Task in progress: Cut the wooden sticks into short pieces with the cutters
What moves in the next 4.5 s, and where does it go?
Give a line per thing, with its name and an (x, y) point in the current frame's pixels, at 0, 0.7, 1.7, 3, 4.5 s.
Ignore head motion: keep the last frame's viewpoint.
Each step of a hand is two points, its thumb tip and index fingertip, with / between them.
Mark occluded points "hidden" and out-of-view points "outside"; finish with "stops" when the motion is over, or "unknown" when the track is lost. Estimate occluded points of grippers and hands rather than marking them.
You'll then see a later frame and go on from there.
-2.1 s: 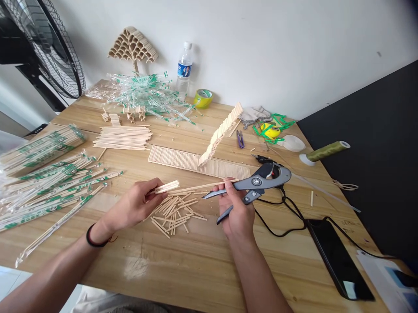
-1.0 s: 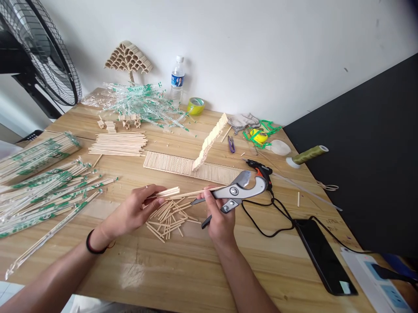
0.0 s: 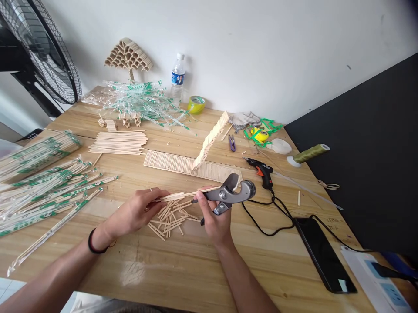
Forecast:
grey metal cutters: (223, 196) (218, 205) (184, 204) (178, 214) (216, 193)
wooden measuring stick with block ends: (159, 200) (153, 195) (152, 205) (135, 192) (135, 192)
thin wooden stick: (199, 192) (198, 183) (209, 194) (183, 183) (185, 202)
left hand: (165, 202)/(173, 199) (163, 195)/(163, 197) (165, 203)/(166, 205) (170, 212)/(177, 202) (167, 208)/(173, 208)
right hand: (199, 193)/(198, 193) (198, 198)/(196, 197) (194, 206)/(187, 195) (177, 217)/(178, 212) (195, 193)/(190, 197)

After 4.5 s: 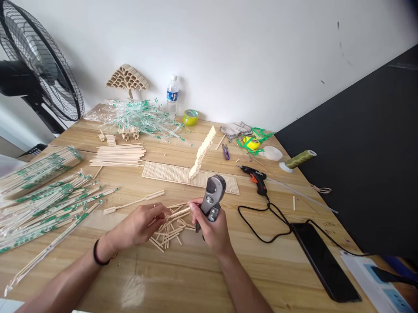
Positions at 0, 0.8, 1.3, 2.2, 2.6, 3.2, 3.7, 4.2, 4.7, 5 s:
grey metal cutters: (210, 201) (216, 195) (215, 197) (217, 206) (219, 208) (202, 206) (179, 213) (178, 212) stops
wooden measuring stick with block ends: (134, 203) (135, 200) (148, 206) (146, 206) (146, 206) (141, 202) (148, 212) stops
thin wooden stick: (182, 211) (181, 200) (180, 203) (182, 203) (182, 204) (168, 191) (178, 205) stops
left hand: (165, 218)/(170, 218) (147, 197)/(149, 198) (159, 205)/(161, 205) (159, 205)/(160, 207) (158, 206)/(159, 208) (150, 198)/(147, 203) (158, 210)/(159, 214) stops
right hand: (190, 202)/(187, 206) (196, 198)/(195, 199) (195, 200)/(193, 200) (194, 204)/(192, 202) (194, 205)/(192, 204) (196, 206)/(193, 198) (189, 219)/(181, 202) stops

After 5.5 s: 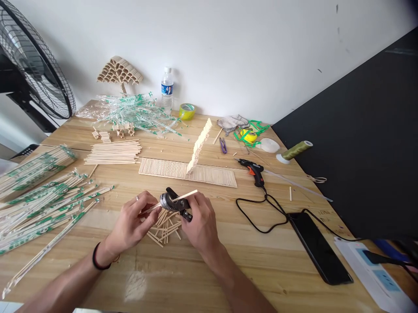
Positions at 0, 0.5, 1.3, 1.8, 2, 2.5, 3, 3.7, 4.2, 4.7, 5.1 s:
grey metal cutters: (175, 203) (180, 202) (171, 216) (170, 220) (171, 219) (168, 212) (179, 201) (188, 200) (196, 199) (199, 197) (206, 192)
wooden measuring stick with block ends: (148, 210) (138, 196) (136, 198) (136, 198) (136, 198) (136, 198) (136, 198) (136, 198) (136, 198) (136, 198) (140, 194)
thin wooden stick: (179, 198) (182, 191) (172, 195) (170, 196) (170, 196) (157, 183) (162, 190) (172, 204) (180, 202) (183, 201) (190, 196)
left hand: (157, 208)/(157, 211) (148, 191)/(146, 196) (161, 214)/(171, 201) (163, 215)/(170, 209) (164, 214)/(170, 209) (152, 199)/(161, 196) (159, 203)/(159, 206) (162, 211)/(164, 215) unknown
right hand: (186, 211)/(180, 203) (185, 208)/(186, 209) (174, 221)/(173, 216) (171, 223)/(170, 218) (170, 222)/(171, 220) (176, 221)/(176, 218) (177, 209)/(177, 211) (176, 207)/(174, 209) (180, 207)/(178, 210) (181, 203)/(180, 206) (188, 195)/(185, 201)

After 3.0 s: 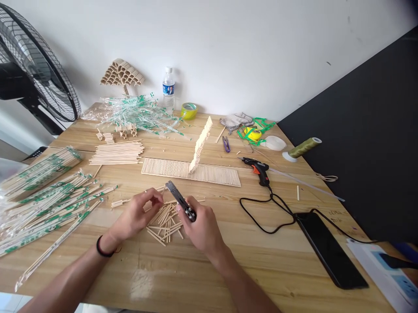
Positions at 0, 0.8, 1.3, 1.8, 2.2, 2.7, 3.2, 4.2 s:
grey metal cutters: (182, 201) (190, 199) (198, 198) (201, 196) (209, 191) (206, 195) (205, 199) (199, 209)
wooden measuring stick with block ends: (138, 197) (138, 197) (138, 197) (138, 197) (143, 194) (158, 204) (154, 204) (157, 205)
thin wooden stick: (165, 189) (174, 203) (182, 201) (185, 201) (192, 195) (184, 198) (178, 200) (179, 202)
left hand: (162, 202)/(162, 206) (165, 211)/(166, 214) unknown
right hand: (179, 208)/(180, 211) (178, 207)/(176, 208) (182, 206)/(180, 210) (183, 202)/(183, 205) (189, 195)/(187, 200) (186, 197)/(186, 203) (185, 200)/(188, 203) (189, 206)/(189, 207)

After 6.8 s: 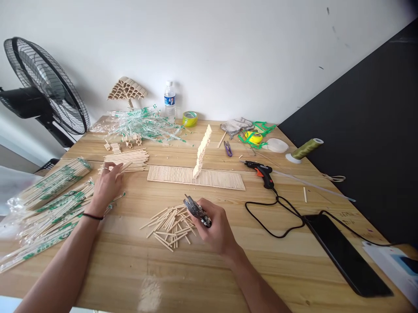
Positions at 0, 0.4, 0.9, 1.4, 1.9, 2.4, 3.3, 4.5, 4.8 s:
grey metal cutters: (197, 211) (197, 211) (196, 211) (197, 211) (219, 204) (224, 201) (249, 187) (233, 201) (189, 207)
wooden measuring stick with block ends: (118, 171) (122, 173) (120, 173) (117, 171) (159, 207) (159, 208) (158, 203) (149, 204) (147, 204)
thin wooden stick: hidden hidden hidden (123, 167) (179, 207) (185, 207) (192, 195) (188, 187) (186, 185)
left hand: (121, 174)/(122, 166) (121, 174)/(123, 169) (119, 174)/(122, 173) (119, 170)/(121, 171) (167, 205)/(171, 210) (167, 205)/(170, 211) (162, 200)/(164, 207) (163, 199)/(153, 209) (161, 198)/(150, 209)
right hand: (193, 215)/(197, 220) (195, 215)/(196, 218) (194, 215)/(194, 217) (194, 214)/(194, 216) (194, 206)/(192, 207) (202, 199)/(200, 203) (222, 186)/(224, 189) (213, 196)/(210, 193) (197, 213)/(192, 200)

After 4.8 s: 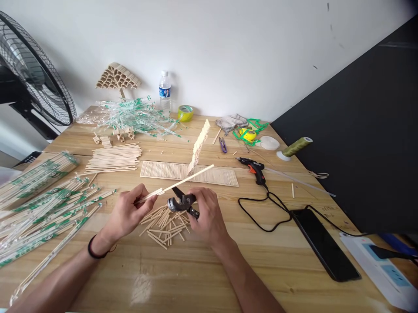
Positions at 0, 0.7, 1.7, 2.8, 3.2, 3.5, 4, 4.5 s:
grey metal cutters: (184, 204) (177, 210) (178, 205) (173, 211) (184, 207) (179, 211) (189, 203) (191, 200)
wooden measuring stick with block ends: (140, 202) (151, 211) (138, 194) (138, 194) (138, 194) (138, 194) (139, 194) (148, 198)
thin wooden stick: (182, 182) (200, 198) (189, 183) (161, 171) (169, 187) (177, 202) (187, 196) (185, 192)
left hand: (155, 196)/(143, 207) (164, 209)/(154, 218) (154, 194)/(157, 177) (161, 203)/(168, 196) (161, 203)/(166, 208) (164, 206)/(169, 213) (159, 200)/(164, 193) (156, 194)/(157, 201)
right hand: (192, 210)/(187, 197) (186, 211)/(182, 199) (185, 216)/(185, 211) (181, 218)/(183, 215) (185, 215)/(183, 206) (183, 218)/(177, 199) (188, 208)/(183, 188) (189, 206)/(187, 182)

